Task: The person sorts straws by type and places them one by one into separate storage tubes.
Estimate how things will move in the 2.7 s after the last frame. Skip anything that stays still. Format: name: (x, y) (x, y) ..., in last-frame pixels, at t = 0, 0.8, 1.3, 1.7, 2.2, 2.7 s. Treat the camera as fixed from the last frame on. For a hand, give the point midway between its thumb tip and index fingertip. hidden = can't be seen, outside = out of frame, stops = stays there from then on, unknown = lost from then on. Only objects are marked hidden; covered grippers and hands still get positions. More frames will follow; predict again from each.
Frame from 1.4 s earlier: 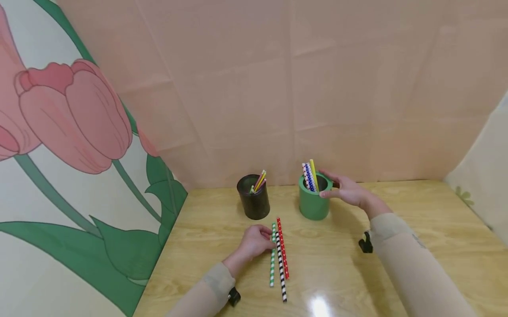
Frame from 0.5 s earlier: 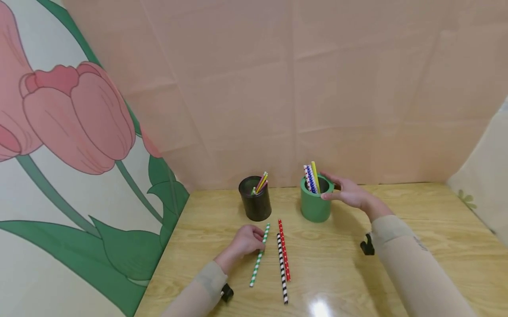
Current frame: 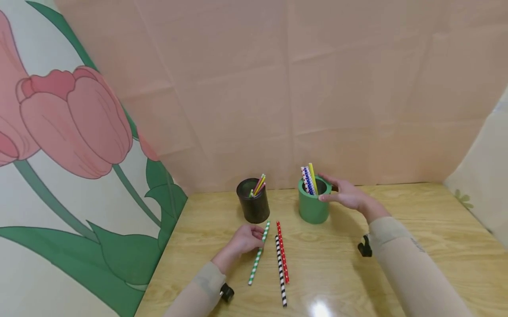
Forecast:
green and white striped straw: (259, 254) (269, 242) (279, 231) (285, 225) (286, 219) (292, 209)
left hand: (274, 240) (284, 229) (293, 220) (298, 214) (297, 207) (302, 197)

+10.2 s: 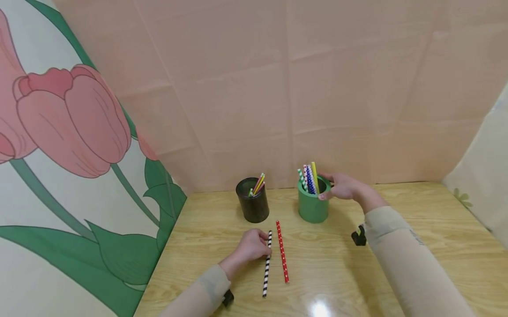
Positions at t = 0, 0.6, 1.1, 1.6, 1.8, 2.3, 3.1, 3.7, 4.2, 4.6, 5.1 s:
black and white striped straw: (268, 263) (266, 263) (265, 262) (264, 262) (264, 262) (264, 261) (263, 260) (267, 250) (273, 243) (277, 236) (279, 230)
left hand: (280, 247) (279, 247) (279, 247) (278, 247) (278, 246) (278, 246) (279, 245) (282, 235) (287, 228) (290, 222) (291, 215)

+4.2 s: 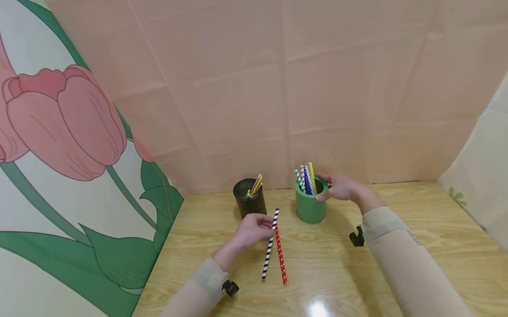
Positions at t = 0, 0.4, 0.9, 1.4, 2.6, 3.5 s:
black and white striped straw: (271, 244) (275, 237) (277, 231) (282, 213) (295, 174) (301, 182)
left hand: (285, 229) (288, 223) (289, 216) (289, 200) (302, 168) (304, 176)

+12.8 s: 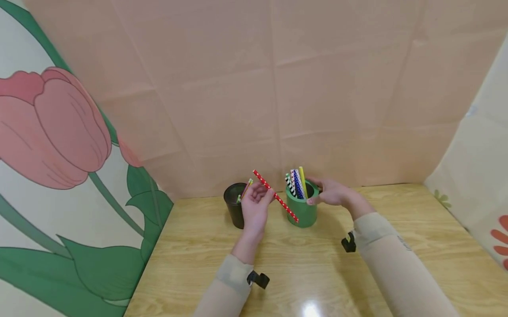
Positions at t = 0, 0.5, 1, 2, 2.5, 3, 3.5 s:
red straw with white dots: (275, 195) (272, 181) (280, 177) (293, 189) stops
left hand: (279, 186) (274, 174) (284, 171) (299, 177) (269, 197) (216, 227) unknown
right hand: (315, 189) (315, 189) (315, 189) (316, 189) (329, 185) (359, 206) (355, 222)

